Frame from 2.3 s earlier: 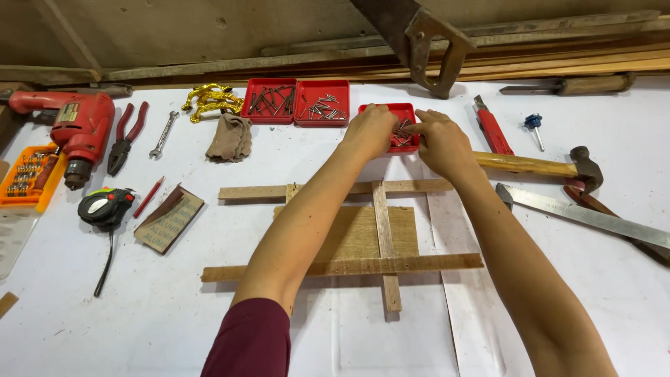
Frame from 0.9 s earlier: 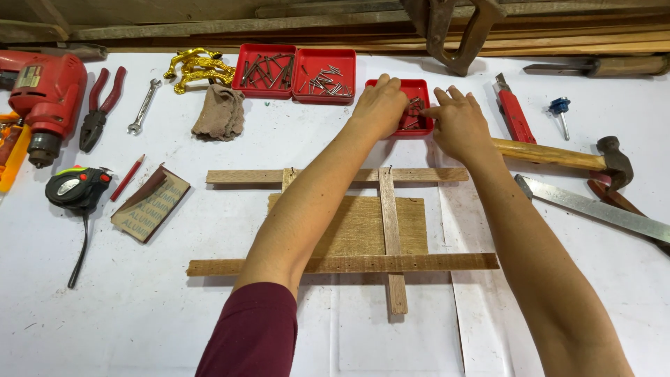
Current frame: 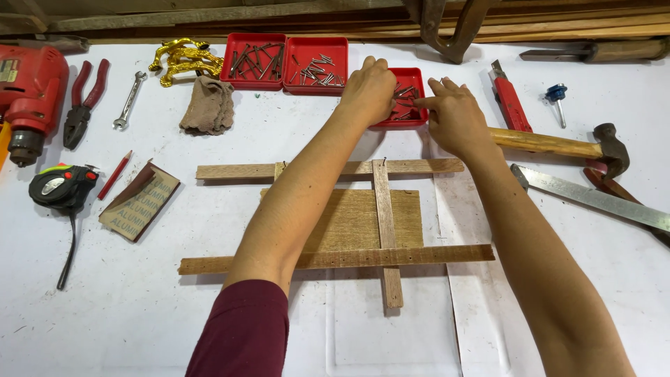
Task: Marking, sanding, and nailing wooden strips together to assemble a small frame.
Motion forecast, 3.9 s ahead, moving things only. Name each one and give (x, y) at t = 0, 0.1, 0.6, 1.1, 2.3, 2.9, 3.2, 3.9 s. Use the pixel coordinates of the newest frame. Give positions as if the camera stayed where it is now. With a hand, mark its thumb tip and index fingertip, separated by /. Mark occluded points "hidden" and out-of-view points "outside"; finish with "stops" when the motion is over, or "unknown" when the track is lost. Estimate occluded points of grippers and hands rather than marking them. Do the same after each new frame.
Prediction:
claw hammer with wooden handle: (565, 148) (565, 148) (565, 148) (565, 148) (550, 156) (521, 151) (514, 154) (372, 201)
small nail: hidden hidden hidden (417, 101) (555, 177) hidden hidden (507, 200)
left hand: (390, 104)/(383, 90) (386, 106)/(385, 92) (396, 105)/(392, 84) (413, 100)/(415, 91) (534, 169)/(550, 159) (552, 163)/(566, 152) (550, 161)/(562, 148) (425, 207)/(416, 181)
right hand: (434, 111)/(414, 103) (431, 114)/(410, 105) (423, 115)/(408, 96) (423, 104)/(422, 98) (563, 180)/(562, 177) (600, 165)/(596, 162) (605, 166)/(602, 164) (508, 207)/(515, 203)

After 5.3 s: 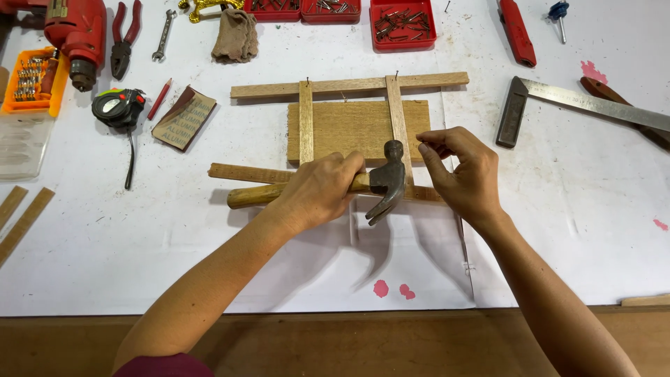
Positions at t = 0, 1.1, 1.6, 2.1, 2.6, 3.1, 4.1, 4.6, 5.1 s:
claw hammer with wooden handle: (330, 186) (330, 169) (330, 160) (366, 164) (353, 168) (327, 165) (337, 172) (334, 176) (337, 181)
small nail: (423, 142) (435, 133) (441, 137) (447, 141) (453, 144) (421, 166) (434, 161) (440, 159) (437, 155)
long brown wooden strip: (335, 183) (342, 163) (348, 149) (348, 148) (353, 149) (345, 150) (331, 151) stops
partial frame of three nailed wooden strips: (350, 87) (350, 87) (357, 82) (356, 78) (345, 79) stops
left hand: (358, 196)/(353, 175) (353, 174)/(350, 155) (354, 168)/(350, 147) (411, 183)/(387, 148) (384, 182)/(374, 142) (343, 166)/(347, 152) (381, 191)/(357, 158) (369, 186)/(355, 162) (369, 190)/(359, 165)
right hand: (423, 147)/(423, 139) (436, 141)/(429, 128) (449, 152)/(439, 140) (451, 165)/(446, 149) (448, 163)/(443, 139) (410, 185)/(410, 163) (422, 171)/(425, 157) (430, 171)/(431, 155) (424, 168)/(428, 153)

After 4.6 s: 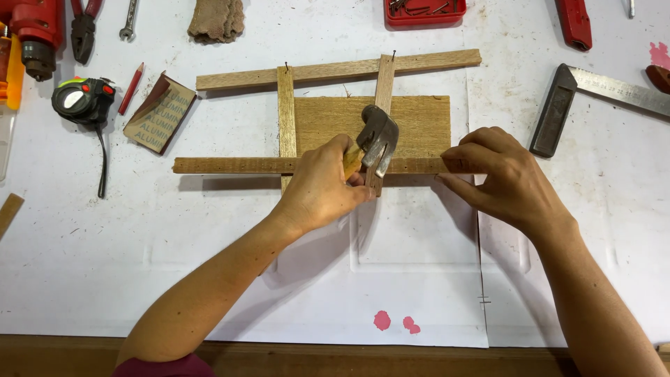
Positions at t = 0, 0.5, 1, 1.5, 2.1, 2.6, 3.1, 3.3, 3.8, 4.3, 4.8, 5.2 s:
claw hammer with wooden handle: (333, 183) (337, 188) (335, 193) (325, 181) (363, 173) (338, 181) (352, 184) (358, 181) (320, 177) (308, 150) (304, 164) (301, 177)
long brown wooden strip: (328, 165) (324, 166) (330, 170) (329, 168) (342, 176) (338, 170) (340, 162) (340, 163) (343, 162) (348, 163) (348, 179) (343, 185)
partial frame of three nailed wooden strips: (338, 70) (337, 70) (339, 74) (338, 73) (333, 74) (347, 74) (344, 74) (342, 72) (342, 70) (337, 71) (330, 86) (326, 95)
rectangular plywood board: (366, 132) (366, 132) (366, 132) (366, 132) (366, 132) (366, 132) (366, 132) (366, 132) (366, 132) (367, 136) (363, 155) (360, 164)
left hand: (373, 196)/(358, 166) (373, 200)/(362, 170) (378, 199)/(358, 177) (340, 187)/(337, 154) (410, 172)/(377, 144) (372, 185)/(351, 151) (389, 184)/(367, 162) (396, 181)/(374, 156) (337, 181)/(338, 144) (345, 191)/(355, 102) (335, 210)/(343, 139) (335, 208)/(334, 165)
right hand: (445, 178)/(448, 160) (439, 174)/(445, 157) (411, 196)/(408, 171) (447, 178)/(446, 157) (457, 167)/(455, 152) (452, 170)/(451, 154) (454, 167)/(454, 151) (455, 166)/(455, 149) (397, 195)/(420, 146) (385, 195)/(403, 127) (387, 213)/(399, 147) (389, 218)/(398, 162)

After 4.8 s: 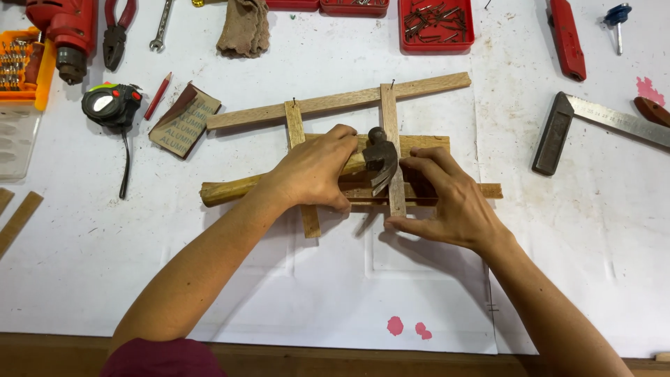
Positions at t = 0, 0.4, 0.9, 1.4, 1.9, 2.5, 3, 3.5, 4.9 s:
claw hammer with wooden handle: (312, 174) (309, 187) (298, 199) (297, 197) (292, 200) (273, 178) (278, 166) (274, 156) (334, 200)
long brown wooden strip: (354, 191) (349, 196) (335, 203) (330, 203) (328, 202) (332, 199) (331, 198) (331, 200) (327, 201)
left hand: (340, 220)/(350, 151) (340, 218)/(341, 176) (323, 218)/(321, 191) (318, 217)/(320, 191) (329, 226)/(322, 186) (297, 179)/(290, 153) (295, 164)/(290, 141) (289, 151)/(289, 129) (362, 216)/(354, 181)
right hand: (391, 224)/(404, 161) (393, 230)/(404, 176) (399, 231)/(410, 182) (392, 225)/(401, 177) (407, 226)/(417, 166) (383, 221)/(386, 175) (369, 219)/(367, 193) (376, 212)/(370, 194) (399, 216)/(397, 190)

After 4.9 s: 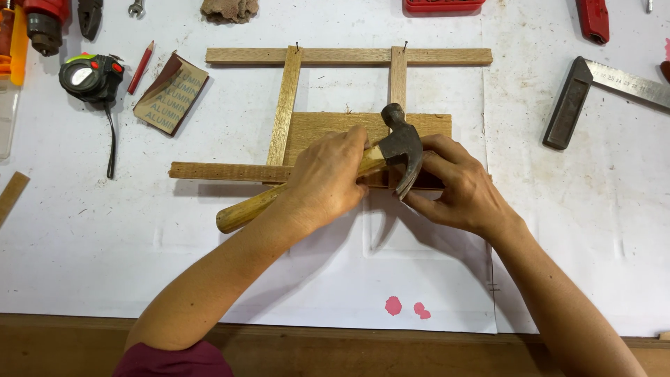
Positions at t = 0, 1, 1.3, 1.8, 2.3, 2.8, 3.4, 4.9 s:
claw hammer with wooden handle: (335, 175) (342, 173) (343, 170) (344, 170) (346, 170) (339, 165) (320, 180) (343, 198)
small nail: hidden hidden hidden hidden hidden hidden (427, 145) (405, 152)
long brown wooden strip: (327, 176) (327, 173) (329, 171) (327, 169) (326, 171) (327, 170) (338, 163) (337, 162)
left hand: (364, 192)/(356, 154) (385, 195)/(365, 148) (380, 187)/(364, 148) (380, 187)/(366, 147) (382, 186)/(369, 143) (380, 175)/(360, 143) (361, 159)/(349, 158) (383, 165)/(380, 167)
right hand: (403, 192)/(401, 164) (422, 191)/(426, 154) (429, 186)/(429, 152) (431, 184)/(431, 155) (431, 183)/(431, 157) (469, 145)/(458, 129) (437, 153)/(434, 142) (416, 152)/(411, 147)

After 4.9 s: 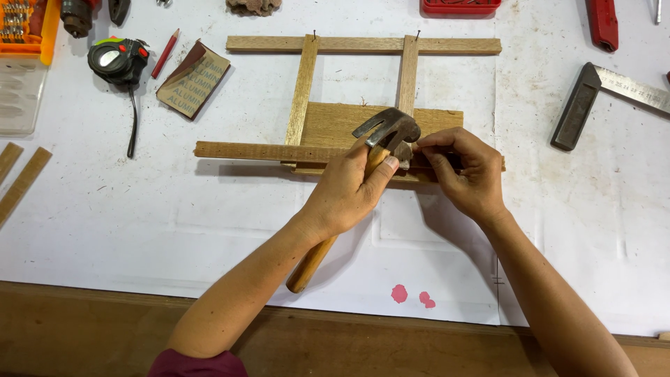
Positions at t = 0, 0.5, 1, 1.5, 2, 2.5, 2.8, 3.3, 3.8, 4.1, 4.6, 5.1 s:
claw hammer with wooden handle: (354, 192) (349, 192) (352, 192) (352, 190) (353, 192) (354, 193) (353, 194) (352, 186) (355, 171) (361, 168) stops
small nail: (416, 150) (417, 149) (420, 148) (416, 154) (412, 160) (410, 164) (408, 163) (410, 158) (410, 162) stops
left hand: (396, 161)/(391, 163) (391, 161)/(387, 162) (394, 163)/(383, 177) (396, 161)/(388, 175) (396, 164)/(387, 176) (397, 166)/(384, 180) (395, 165)/(382, 179) (398, 171)/(378, 168) (394, 183)/(373, 146) (397, 173)/(377, 139) stops
right hand: (427, 151)/(422, 145) (430, 152)/(424, 145) (432, 153)/(426, 145) (428, 156)/(422, 148) (425, 161)/(417, 153) (418, 166)/(415, 155) (419, 167)/(414, 154) (415, 160)/(429, 147) (423, 164)/(433, 141) (423, 164)/(435, 143) (422, 165)/(431, 146) (416, 165)/(424, 155)

